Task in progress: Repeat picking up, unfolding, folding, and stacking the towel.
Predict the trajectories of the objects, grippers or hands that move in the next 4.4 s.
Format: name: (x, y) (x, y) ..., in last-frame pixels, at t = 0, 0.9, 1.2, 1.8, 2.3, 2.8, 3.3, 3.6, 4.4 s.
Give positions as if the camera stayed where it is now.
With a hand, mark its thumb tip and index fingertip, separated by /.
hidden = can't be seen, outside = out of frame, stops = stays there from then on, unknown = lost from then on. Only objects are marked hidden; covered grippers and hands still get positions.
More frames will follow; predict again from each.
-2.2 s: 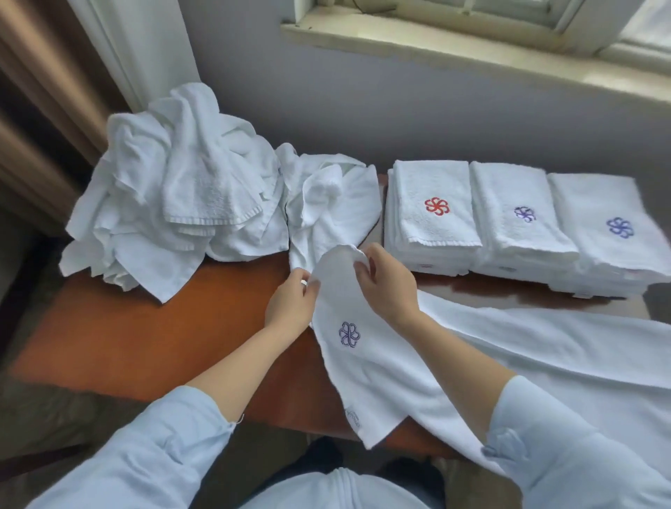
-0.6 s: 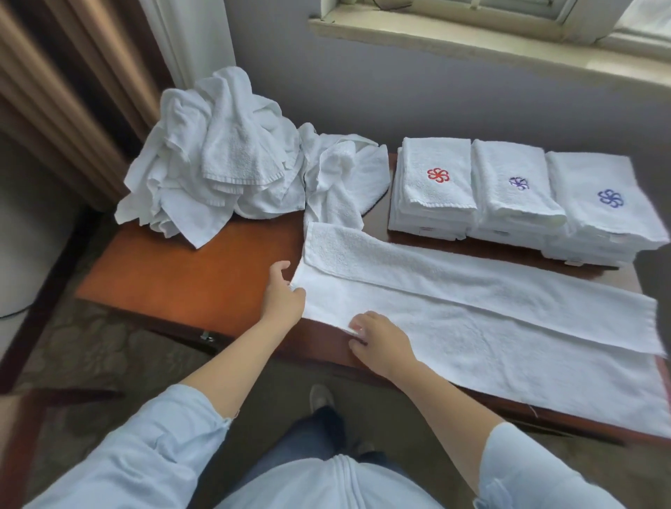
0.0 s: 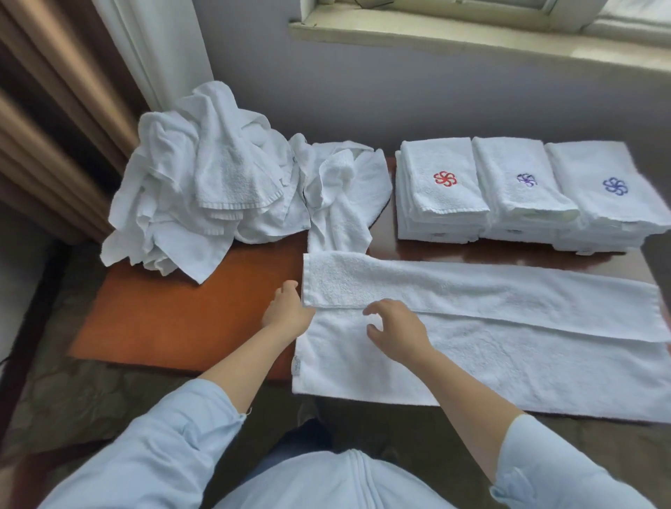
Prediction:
white towel with purple flower: (477, 331) (460, 327) (461, 328) (465, 332) (480, 333) (493, 340) (511, 331) (498, 312) (463, 300)
left hand: (310, 307)/(293, 284) (310, 270)/(309, 263) (312, 262)/(308, 249) (326, 305)/(333, 290) (318, 391)/(325, 369) (334, 372)/(327, 377) (331, 339)/(329, 346) (332, 283)/(327, 286) (418, 291)/(423, 281)
right hand: (371, 323)/(365, 310) (350, 312)/(353, 308) (356, 312)/(356, 295) (369, 340)/(368, 312) (385, 388)/(378, 359) (421, 394)/(407, 385) (466, 346)/(457, 339) (463, 291)/(452, 286) (470, 310)/(472, 285)

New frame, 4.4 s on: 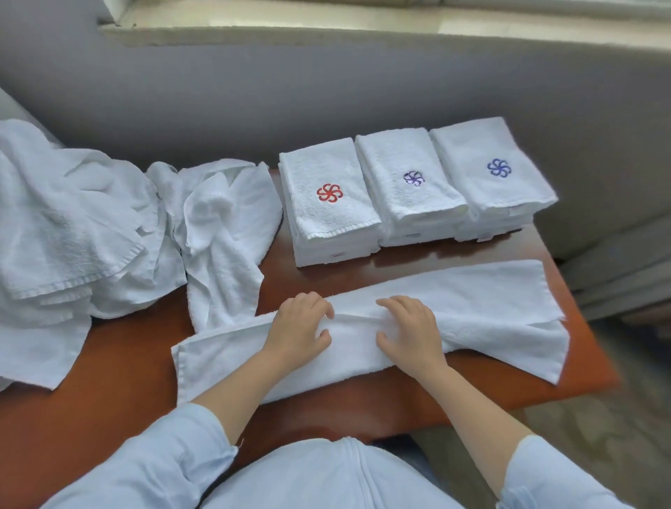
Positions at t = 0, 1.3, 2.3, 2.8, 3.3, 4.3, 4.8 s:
white towel with purple flower: (372, 327) (405, 339) (386, 326) (415, 335) (374, 342) (319, 340) (391, 345)
left hand: (323, 331)/(327, 318) (473, 329)/(471, 327) (491, 309)/(503, 284) (548, 266)/(539, 280) (425, 298)/(423, 292) (380, 356)/(378, 302) (458, 362)/(448, 304)
right hand: (382, 336)/(380, 308) (552, 345)/(545, 334) (536, 294)/(531, 275) (535, 265)/(528, 270) (473, 279)/(457, 269) (410, 352)/(397, 296) (492, 354)/(465, 294)

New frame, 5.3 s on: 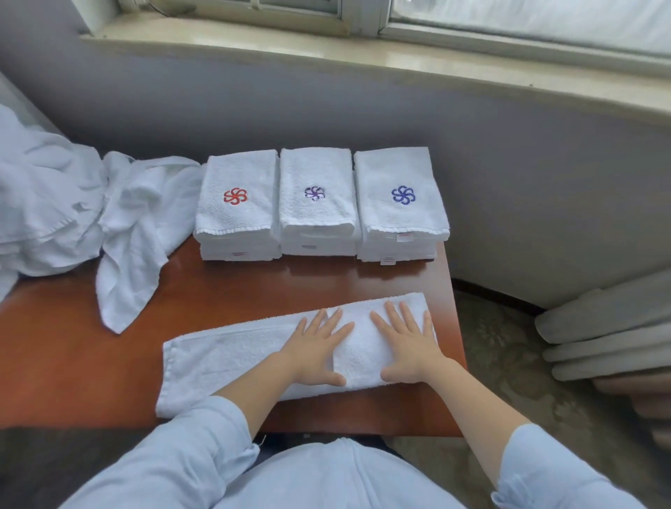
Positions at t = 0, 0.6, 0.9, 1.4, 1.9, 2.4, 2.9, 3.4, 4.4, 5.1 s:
white towel with purple flower: (294, 352) (286, 348) (259, 360) (243, 364) (242, 362) (256, 358) (341, 341) (357, 344) (314, 343) (263, 361)
left hand: (345, 380)/(353, 321) (219, 370)/(250, 343) (175, 369)/(205, 352) (152, 369)/(188, 358) (174, 361)/(191, 352) (271, 319)/(271, 313) (413, 298)/(390, 297) (418, 308)/(408, 296) (335, 350)/(356, 343) (251, 377)/(267, 337)
right hand: (383, 368)/(373, 309) (267, 360)/(287, 328) (203, 395)/(219, 361) (162, 430)/(159, 412) (191, 386)/(182, 391) (281, 355)/(293, 364) (418, 338)/(420, 342) (420, 341)/(429, 345) (362, 400)/(361, 398) (278, 393)/(272, 377)

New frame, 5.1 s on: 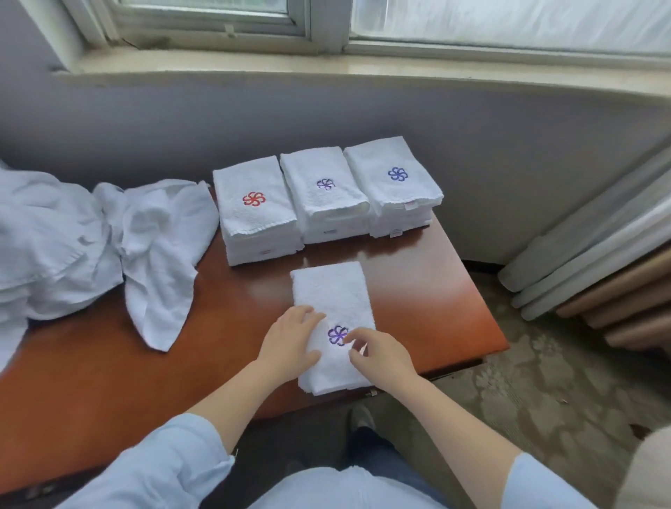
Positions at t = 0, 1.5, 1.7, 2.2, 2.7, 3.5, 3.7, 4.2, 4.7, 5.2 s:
white towel with purple flower: (333, 325) (318, 294) (294, 256) (250, 168) (254, 183) stops
left hand: (320, 347)/(323, 311) (295, 316)/(283, 264) (267, 276)/(249, 227) (213, 180)/(205, 140) (223, 197)/(221, 167) (245, 208)/(233, 189) (210, 226)/(188, 205) (138, 255)/(113, 233) (138, 224)/(118, 205) (134, 220)/(139, 216)
right hand: (352, 349)/(341, 339) (354, 304)/(326, 255) (338, 260)/(303, 215) (290, 173)/(265, 133) (286, 188)/(267, 156) (270, 199)/(245, 177) (252, 211)/(222, 187) (182, 224)/(146, 197) (152, 205)/(128, 179) (149, 207)/(154, 207)

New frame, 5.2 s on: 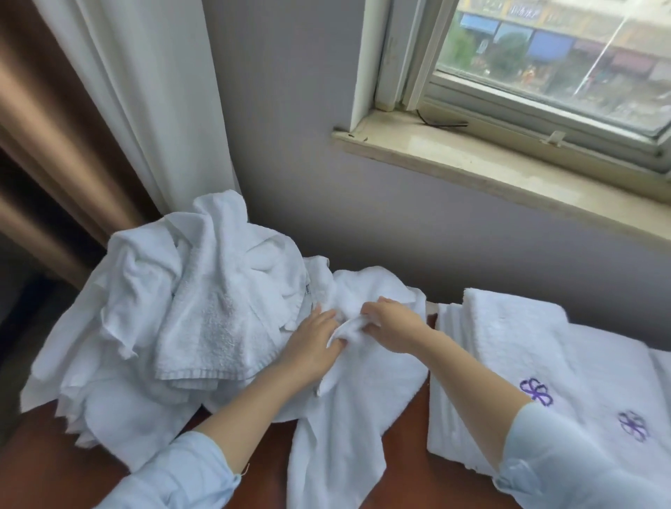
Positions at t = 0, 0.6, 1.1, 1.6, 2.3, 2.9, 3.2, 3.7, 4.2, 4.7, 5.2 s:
white towel with red flower: (356, 378) outside outside outside outside outside outside outside outside outside outside
left hand: (344, 335)/(347, 324) (352, 429)/(347, 426) outside outside outside outside outside outside outside outside outside
right hand: (365, 323)/(371, 326) (405, 409)/(420, 431) outside outside outside outside outside outside outside outside outside

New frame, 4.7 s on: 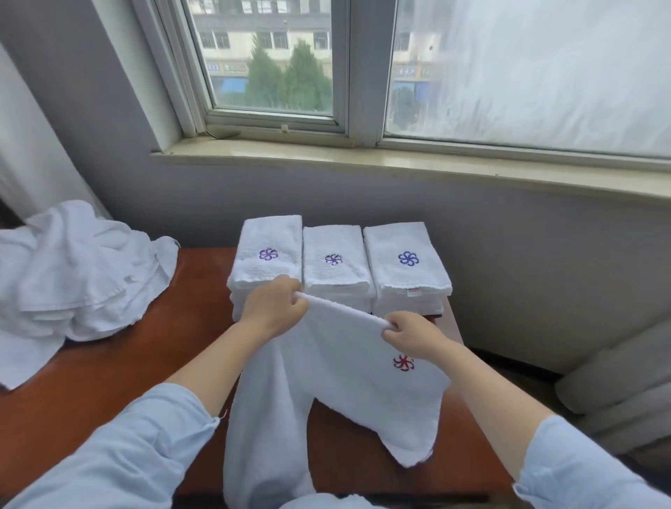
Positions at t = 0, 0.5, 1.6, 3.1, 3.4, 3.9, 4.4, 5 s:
white towel with red flower: (325, 362) (272, 264) (310, 386) (323, 371) (305, 369) (266, 368) (197, 373) (205, 372)
left hand: (297, 297)/(296, 302) (217, 204)/(223, 205) (348, 401)/(357, 373) (208, 377)/(211, 366) (207, 377)/(208, 377) (200, 301)/(198, 300) (146, 294)/(141, 308) (159, 382)/(175, 376)
right hand: (389, 333)/(399, 335) (379, 221)/(356, 219) (399, 408)/(394, 376) (213, 349)/(232, 322) (226, 336)/(228, 335) (245, 298)/(242, 297) (101, 380)/(99, 375) (191, 411)/(191, 402)

